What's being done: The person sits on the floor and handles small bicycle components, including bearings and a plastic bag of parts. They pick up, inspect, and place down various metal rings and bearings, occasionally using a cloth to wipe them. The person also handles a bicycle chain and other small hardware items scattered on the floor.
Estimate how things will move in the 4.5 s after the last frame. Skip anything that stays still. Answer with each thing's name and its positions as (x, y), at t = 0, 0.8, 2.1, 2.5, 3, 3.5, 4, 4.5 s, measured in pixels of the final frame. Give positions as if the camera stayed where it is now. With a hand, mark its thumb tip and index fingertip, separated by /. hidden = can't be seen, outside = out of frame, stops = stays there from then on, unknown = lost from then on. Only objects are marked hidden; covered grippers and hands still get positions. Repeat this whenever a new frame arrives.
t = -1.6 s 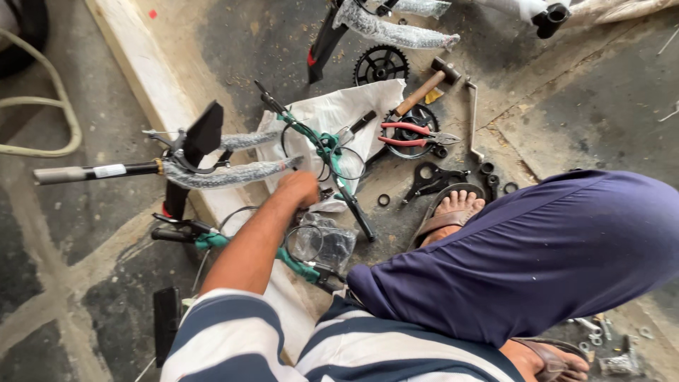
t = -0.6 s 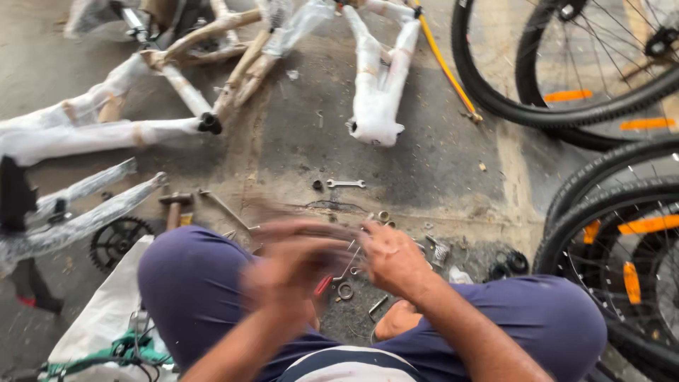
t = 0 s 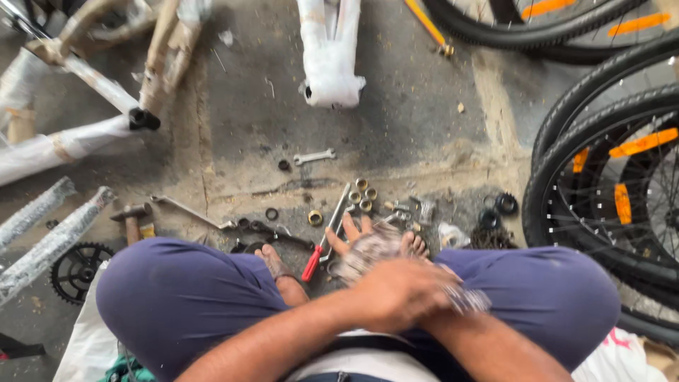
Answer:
patterned cloth rag: (373, 250) (357, 208) (381, 242) (375, 257) (395, 266) (375, 241) (358, 218) (426, 262)
left hand: (424, 292)/(434, 278) (341, 181)/(358, 183) (375, 213)/(380, 216) (377, 218)/(378, 245) (395, 244)/(392, 259) (381, 230)/(391, 240) (355, 215)/(364, 207) (404, 283)/(416, 256)
right hand: (343, 262)/(330, 227) (370, 244)/(362, 224) (445, 235)/(392, 196) (384, 303)/(385, 221) (424, 214)/(387, 192) (434, 222)/(396, 183) (354, 221)/(381, 187) (351, 251)/(361, 201)

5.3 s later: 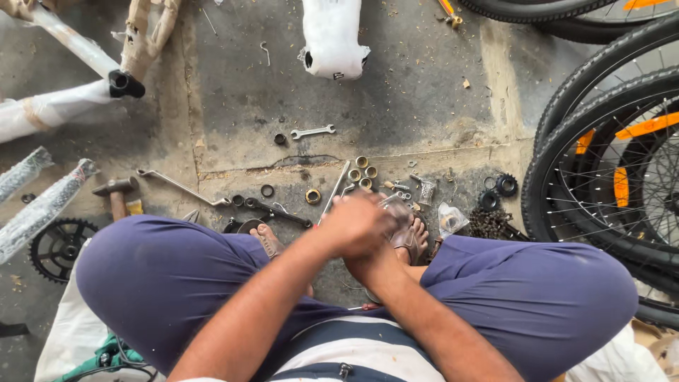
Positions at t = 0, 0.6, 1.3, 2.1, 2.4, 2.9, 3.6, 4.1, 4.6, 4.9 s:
patterned cloth rag: (395, 218) (408, 233) (339, 162) (375, 172) (355, 154) (371, 197) (323, 198) hidden hidden hidden
small clear plastic bearing bag: (426, 190) (426, 190) (426, 190) (426, 190) (426, 190) (426, 190) (426, 190) (436, 202) (445, 214) (450, 221)
left hand: (383, 233)/(385, 223) (392, 244)/(389, 238) (344, 190)/(351, 179) (360, 172)/(361, 160) (349, 166)/(360, 155) (372, 196)/(385, 195) (334, 172)/(337, 177) (354, 264)/(362, 250) (327, 258)/(332, 241) (343, 241)/(346, 226)
right hand: (342, 239)/(331, 214) (348, 254)/(337, 232) (363, 221)/(364, 188) (401, 223)/(362, 178) (473, 208)/(388, 165) (372, 262)/(379, 172) (397, 288)/(412, 231) (489, 230)/(503, 226) (435, 178)/(445, 176) (440, 217)/(453, 206)

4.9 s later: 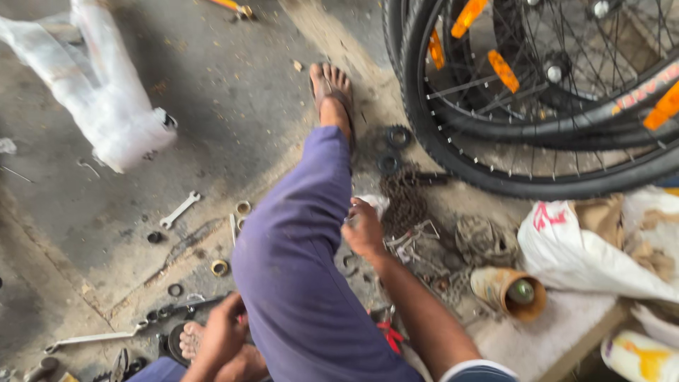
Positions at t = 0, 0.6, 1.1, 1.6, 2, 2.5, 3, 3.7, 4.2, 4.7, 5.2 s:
small clear plastic bearing bag: (352, 215) (352, 353) (178, 350) (190, 326) (184, 331) (169, 324) (181, 330) (192, 326) (191, 326) (189, 326) (175, 322)
left hand: (253, 305)/(253, 286) (324, 329)/(329, 292) (145, 347)/(150, 340) (174, 309)/(186, 286) (190, 324)/(196, 305) (156, 320)/(160, 309) (174, 322)/(175, 328) (180, 322)/(183, 313) (182, 318)/(183, 310) (180, 318)/(181, 308) (166, 313)/(172, 303)
right hand: (343, 215)/(351, 196) (323, 323)/(349, 262) (426, 221)/(428, 213) (407, 244)/(421, 238) (411, 246)/(413, 241) (400, 243)/(405, 233) (419, 229)/(431, 221) (413, 237)/(419, 228) (433, 228)/(436, 222) (409, 234)/(414, 229) (426, 224)/(426, 223)

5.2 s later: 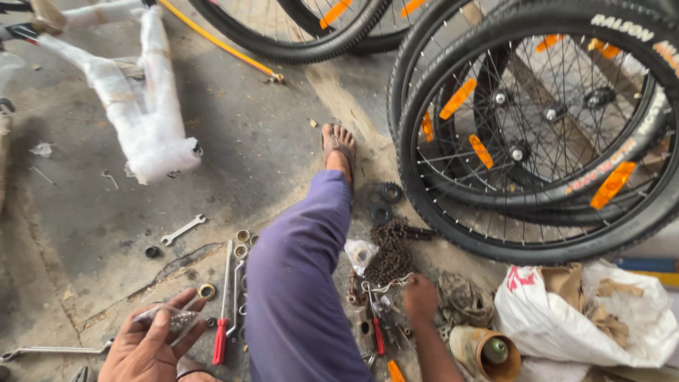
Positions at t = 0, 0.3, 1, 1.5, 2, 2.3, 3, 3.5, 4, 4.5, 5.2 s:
small clear plastic bearing bag: (170, 318) (143, 298) (169, 283) (195, 304) (175, 290) (184, 281) (195, 277) (192, 276) (171, 268) (150, 275) (147, 276)
left hand: (159, 314)/(166, 306) (143, 297)/(152, 289) (179, 285)/(179, 266) (191, 301)/(201, 259) (185, 298)/(197, 270) (171, 282)/(196, 268) (223, 248)/(232, 238) (192, 259)/(204, 240) (167, 264)/(180, 257) (146, 275)/(157, 267) (144, 275)/(156, 267)
right hand: (410, 274)/(410, 274) (445, 251)/(442, 250) (244, 250)/(234, 236) (201, 302)/(176, 289) (194, 286)/(186, 276) (213, 284)/(201, 243) (201, 282)/(206, 280) (204, 270)/(212, 272) (204, 267)/(207, 259) (303, 287)/(302, 284) outside/(271, 381)

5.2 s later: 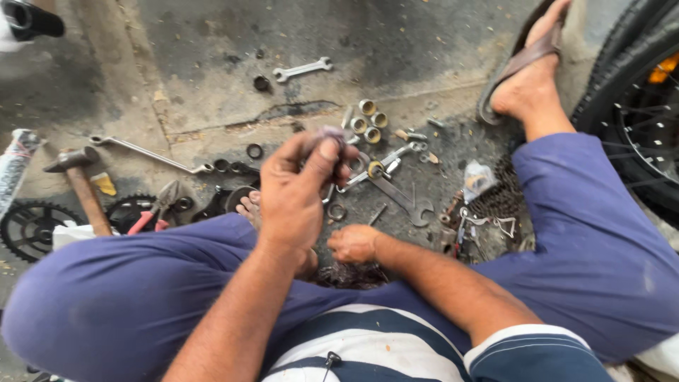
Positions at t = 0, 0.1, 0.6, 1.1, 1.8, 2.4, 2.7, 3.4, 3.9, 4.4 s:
small clear plastic bearing bag: (327, 146) (323, 148) (308, 155) (316, 150) (308, 147) (350, 150) (359, 152) (377, 177) (376, 158) (368, 135)
bunch of steel ball bearings: hidden hidden hidden hidden hidden hidden (359, 175) (375, 181) (387, 186) (384, 175)
left hand: (328, 146)/(336, 136) (321, 147)/(329, 138) (312, 150)/(318, 142) (327, 146)/(332, 138) (316, 144)/(319, 136) (344, 137)/(364, 141) (340, 139)/(373, 146) (383, 214)/(394, 177) (364, 186)/(380, 161) (360, 157)/(363, 144)
right hand: (343, 261)/(342, 257) (335, 266)/(330, 257) (345, 251)/(343, 245) (439, 177)/(437, 173) (458, 178)/(454, 181) (420, 138)/(415, 131) (408, 158)/(391, 163) (398, 154)/(373, 155) (406, 146)/(381, 150) (402, 149)/(375, 147)

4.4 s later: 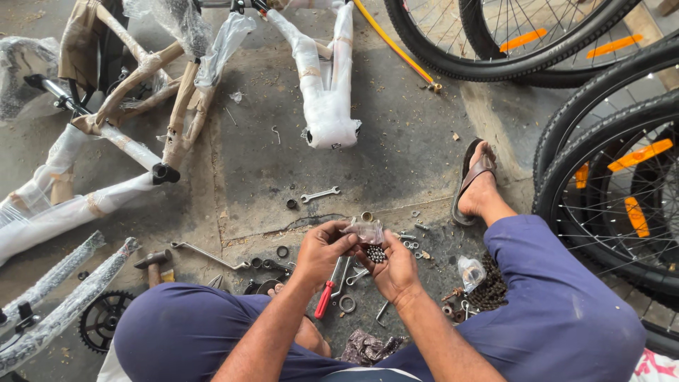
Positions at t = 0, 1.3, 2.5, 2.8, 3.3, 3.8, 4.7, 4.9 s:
small clear plastic bearing bag: (365, 230) (323, 236) (364, 149) stops
bunch of steel ball bearings: (376, 254) (372, 310) hidden hidden hidden hidden (403, 274) (402, 271)
metal bearing cup ring: (367, 215) (367, 215) (365, 206) (364, 204) (365, 246) (370, 266) (376, 266) (380, 267)
left hand: (354, 236)/(356, 229) (337, 226)/(339, 221) (375, 210)/(381, 208) (374, 205)/(380, 197) (370, 255)/(371, 231) (372, 275)/(372, 255) (372, 274)/(356, 266) (376, 276)/(372, 254)
right hand: (386, 233)/(367, 233) (367, 311)/(361, 307) (368, 322)/(364, 320) (371, 319)/(366, 318) (388, 266)/(379, 260) (390, 265)/(383, 260) (395, 259)/(390, 260) (398, 256)/(392, 260)

